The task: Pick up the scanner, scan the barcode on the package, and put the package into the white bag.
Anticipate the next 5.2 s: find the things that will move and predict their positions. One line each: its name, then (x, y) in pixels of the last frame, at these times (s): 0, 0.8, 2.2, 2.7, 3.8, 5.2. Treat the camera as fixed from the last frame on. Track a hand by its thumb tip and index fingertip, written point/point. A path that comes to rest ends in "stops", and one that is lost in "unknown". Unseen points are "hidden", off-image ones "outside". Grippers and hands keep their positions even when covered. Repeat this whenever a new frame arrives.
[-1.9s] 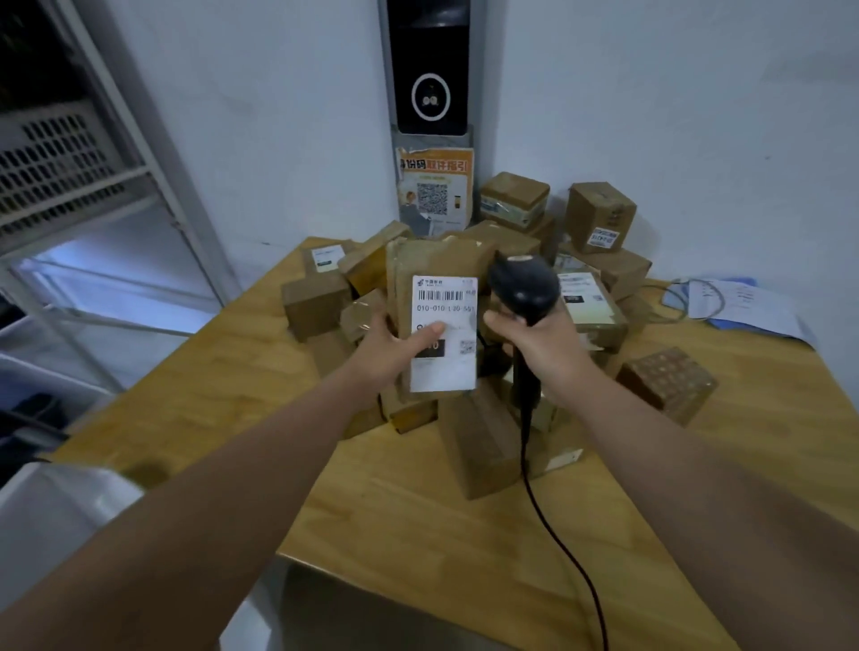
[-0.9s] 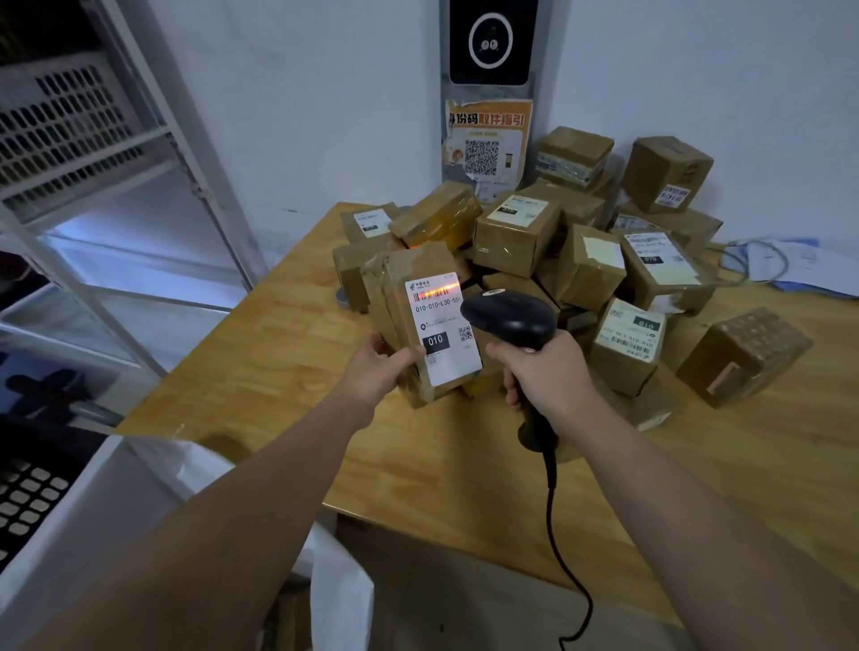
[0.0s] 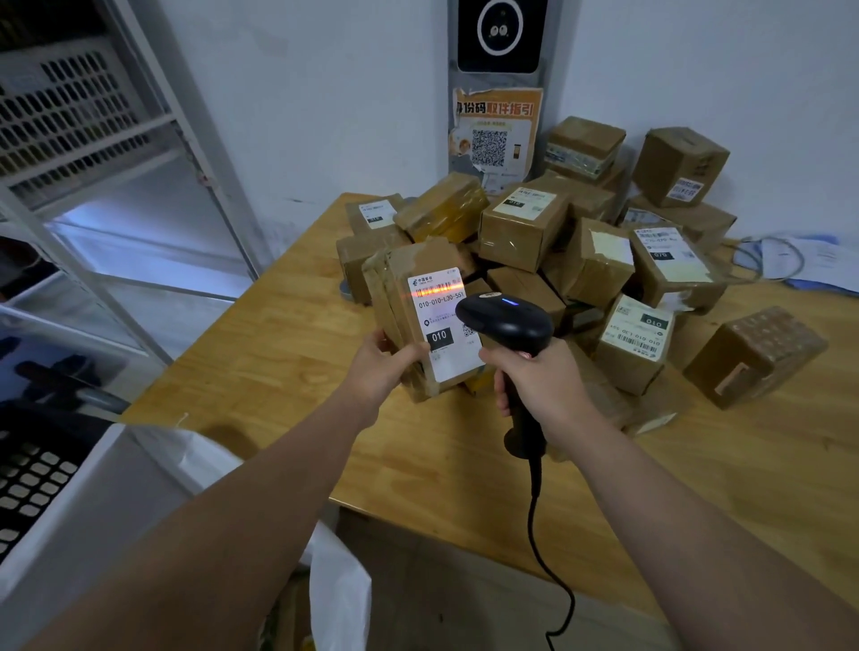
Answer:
black corded barcode scanner: (513, 344) (359, 482) (210, 618) (248, 541) (559, 255) (666, 244)
taped cardboard package with large white label: (425, 319) (243, 548) outside hidden hidden hidden
small cardboard box with green-marked label: (437, 275) (437, 275) (437, 275) (437, 275) (460, 257) (521, 226)
left hand: (426, 341)/(405, 329) (248, 575)/(230, 582) outside (193, 595)/(179, 592) (473, 269)/(448, 242) (482, 228)/(493, 231)
right hand: (483, 353)/(491, 377) (335, 506)/(357, 517) (194, 642)/(212, 615) (235, 567)/(250, 541) (542, 259)/(546, 259) (627, 229)/(632, 234)

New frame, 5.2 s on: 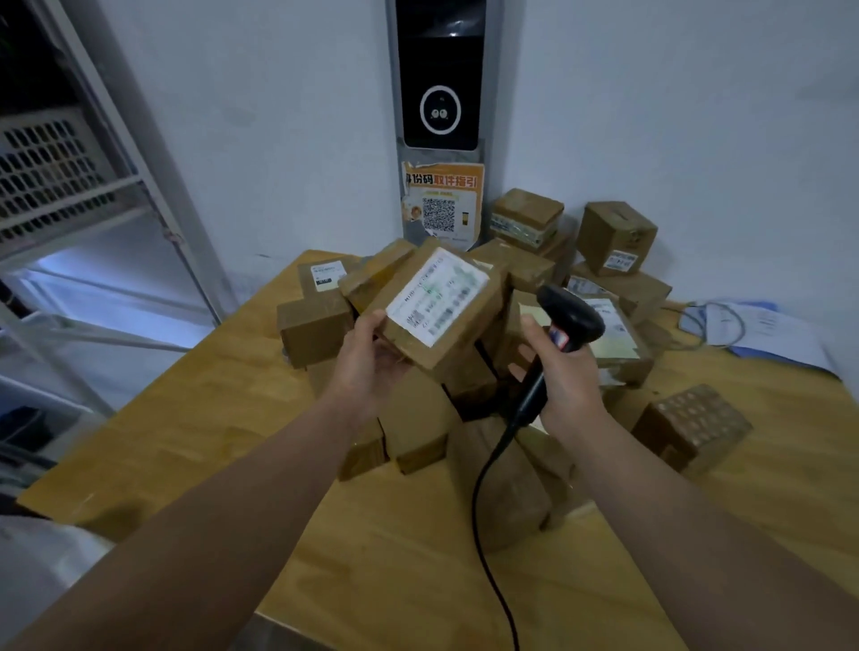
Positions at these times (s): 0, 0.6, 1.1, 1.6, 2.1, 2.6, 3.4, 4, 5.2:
black corded barcode scanner: (561, 336) (624, 363) (587, 405) (579, 445) (562, 463) (551, 480) (556, 453) (569, 467) (577, 459)
small cardboard box with green-marked label: (436, 306) (510, 396) (498, 381) (477, 395) (466, 401) (441, 400) (438, 385) (453, 387) (442, 389)
left hand: (384, 314)/(400, 314) (495, 350)/(435, 309) (473, 385)/(444, 365) (457, 397)/(440, 390) (453, 433)/(419, 396) (430, 430)/(401, 396) (429, 422)/(386, 368) (443, 414)/(424, 394) (433, 423)/(388, 379)
right hand: (522, 320)/(531, 322) (562, 395)/(568, 369) (547, 419)/(554, 425) (541, 446)/(558, 425) (525, 468)/(533, 479) (516, 487)/(532, 533) (524, 458)/(538, 488) (538, 474)/(548, 501) (543, 466)/(562, 508)

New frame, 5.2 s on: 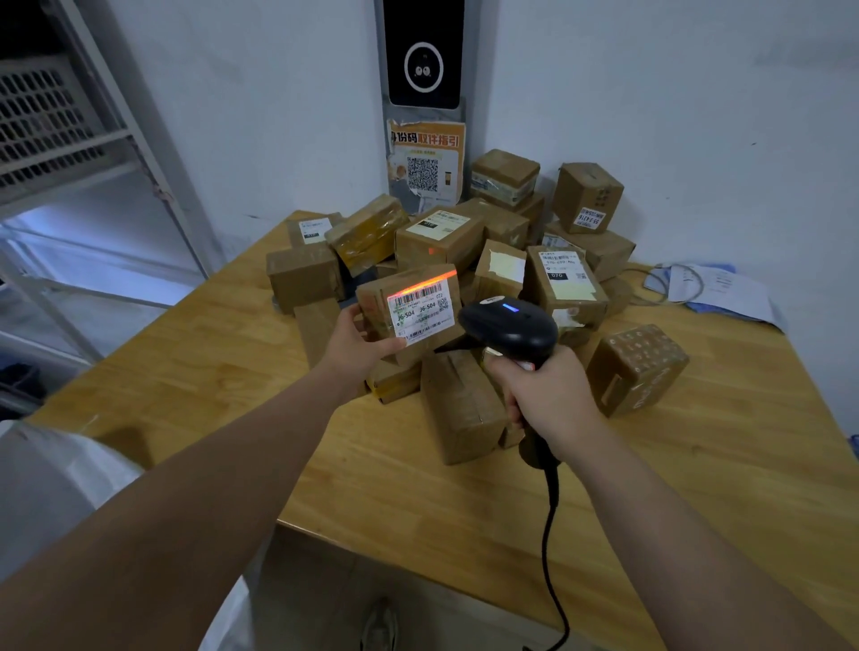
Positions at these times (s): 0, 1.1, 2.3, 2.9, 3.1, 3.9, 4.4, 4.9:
black corded barcode scanner: (515, 349) (117, 536) (198, 489) (465, 420) (543, 401) (602, 353) (613, 315) (595, 314)
small cardboard box with green-marked label: (412, 310) (25, 609) hidden hidden hidden hidden hidden hidden
small yellow-taped box with pale 010 label: (535, 342) (535, 342) (535, 342) (535, 342) (535, 342) (524, 348) (527, 328) (518, 294)
left hand: (404, 341)/(366, 306) outside (95, 563)/(91, 549) (370, 414)/(358, 396) (448, 388)/(427, 369) (547, 370)/(508, 320) (498, 356)/(518, 281) (489, 284)/(457, 278)
right hand: (488, 356)/(501, 387) (86, 576)/(116, 547) (201, 514)/(201, 501) (447, 448)/(456, 447) (523, 419)/(531, 422) (586, 368)/(593, 374) (573, 319)/(573, 306) (551, 298)/(564, 296)

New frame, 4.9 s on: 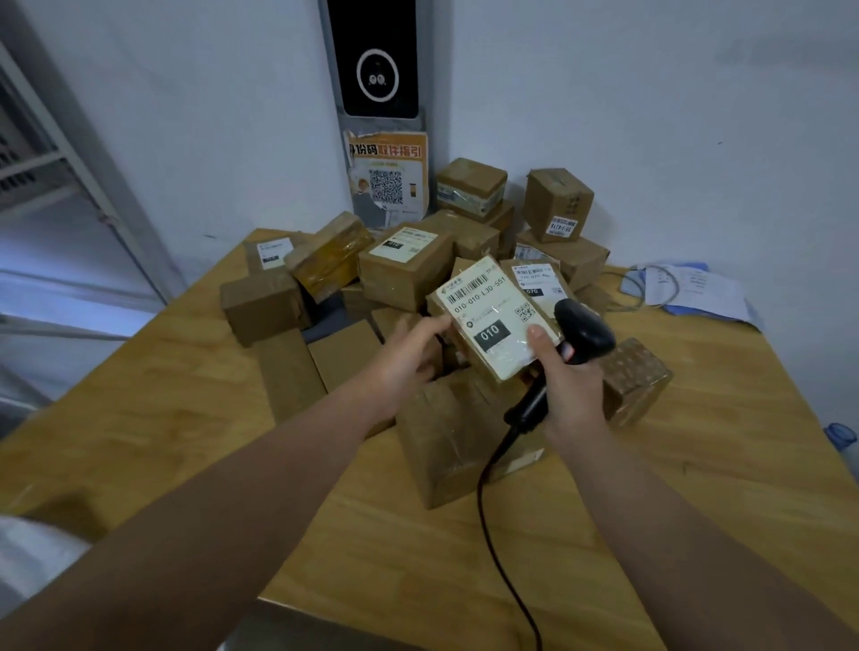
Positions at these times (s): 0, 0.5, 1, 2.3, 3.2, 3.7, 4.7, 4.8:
black corded barcode scanner: (574, 346) (511, 340) (475, 355) (406, 383) outside outside (178, 570) (248, 527)
small yellow-taped box with pale 010 label: (493, 319) (409, 330) (397, 338) (329, 374) outside outside hidden hidden
left hand: (458, 321)/(425, 310) (416, 360)/(381, 328) (404, 367)/(372, 341) (334, 399)/(311, 381) outside outside (116, 589)/(115, 552) (176, 543)/(172, 506)
right hand: (526, 333)/(540, 325) (482, 347)/(487, 366) (450, 361)/(456, 391) (376, 388)/(389, 414) outside outside (174, 596)/(183, 598) (242, 553)/(256, 555)

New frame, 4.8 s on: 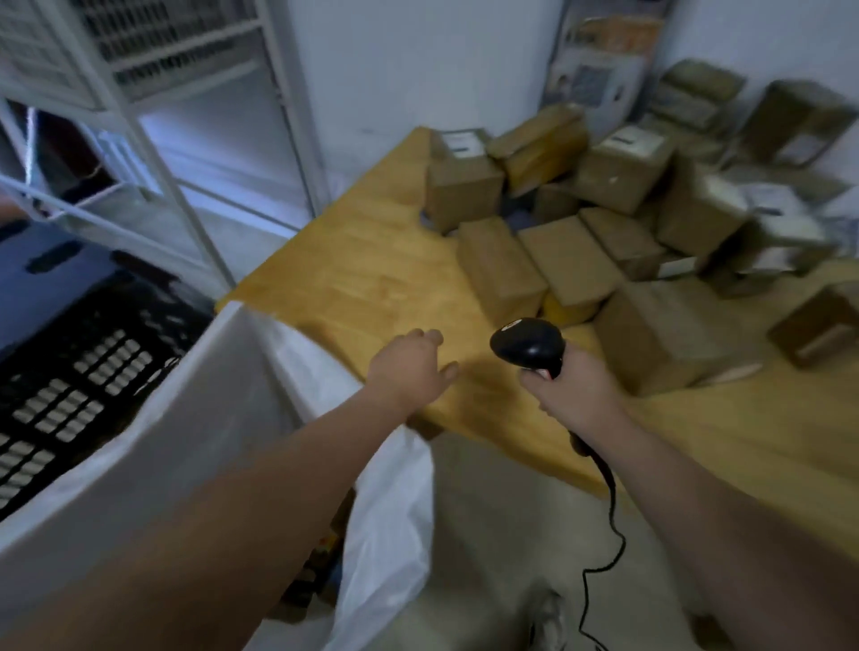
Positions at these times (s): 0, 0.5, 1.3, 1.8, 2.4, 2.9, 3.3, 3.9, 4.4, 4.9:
black corded barcode scanner: (534, 356) (743, 290) (597, 258) (584, 269) (618, 209) (672, 196) (681, 193) (664, 220) (642, 212) (619, 194)
long cardboard box with 010 label and yellow sticker: (501, 270) (501, 270) (497, 262) (498, 264) (510, 205) (571, 194) (579, 196) (566, 189) (544, 213) (525, 205)
left hand: (457, 360)/(438, 335) (619, 307)/(590, 286) (528, 270)/(493, 261) (540, 282)/(495, 256) (516, 247)/(473, 201) (508, 246)/(562, 189) (534, 163)/(512, 213) (540, 157)/(500, 149) (521, 162)/(500, 147) (507, 161)/(486, 146)
right hand: (525, 376)/(542, 379) (722, 297)/(727, 304) (583, 265)/(589, 266) (566, 279)/(576, 277) (589, 200)/(592, 201) (645, 153)/(641, 189) (624, 212)/(641, 187) (631, 214)/(617, 214) (606, 219)/(611, 229) (585, 202)/(603, 216)

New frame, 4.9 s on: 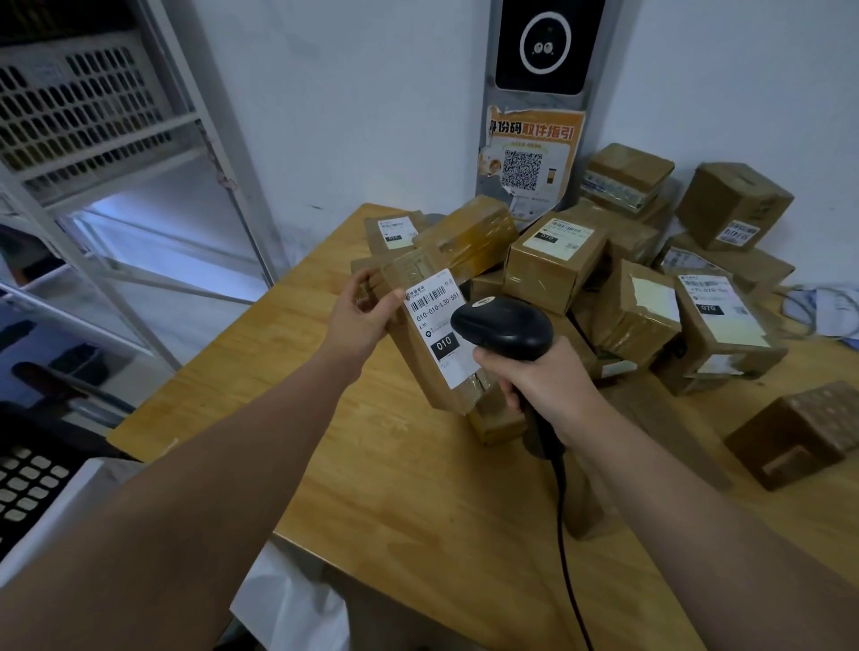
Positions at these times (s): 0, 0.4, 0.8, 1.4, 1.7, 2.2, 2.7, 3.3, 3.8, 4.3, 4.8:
black corded barcode scanner: (510, 346) (510, 345) (512, 349) (381, 498) (234, 619) (244, 602) (267, 560) outside outside outside (617, 598)
long cardboard box with 010 label and yellow sticker: (432, 329) (430, 328) (431, 330) (273, 513) outside outside (225, 620) hidden hidden hidden hidden
large white woven bag: (148, 564) (148, 564) (148, 564) (148, 564) (148, 564) (148, 564) (148, 564) outside outside outside outside
left hand: (402, 289)/(383, 269) (401, 288)/(381, 265) (402, 291)/(377, 270) (213, 482)/(173, 465) outside/(27, 630) (159, 649)/(124, 608) (233, 601)/(217, 557) outside outside outside (445, 563)/(429, 490)
right hand: (474, 354)/(493, 373) (487, 368)/(497, 375) (485, 368)/(493, 374) (352, 535)/(359, 536) outside/(229, 619) (267, 626)/(256, 595) (299, 588)/(281, 571) outside outside outside (571, 634)/outside

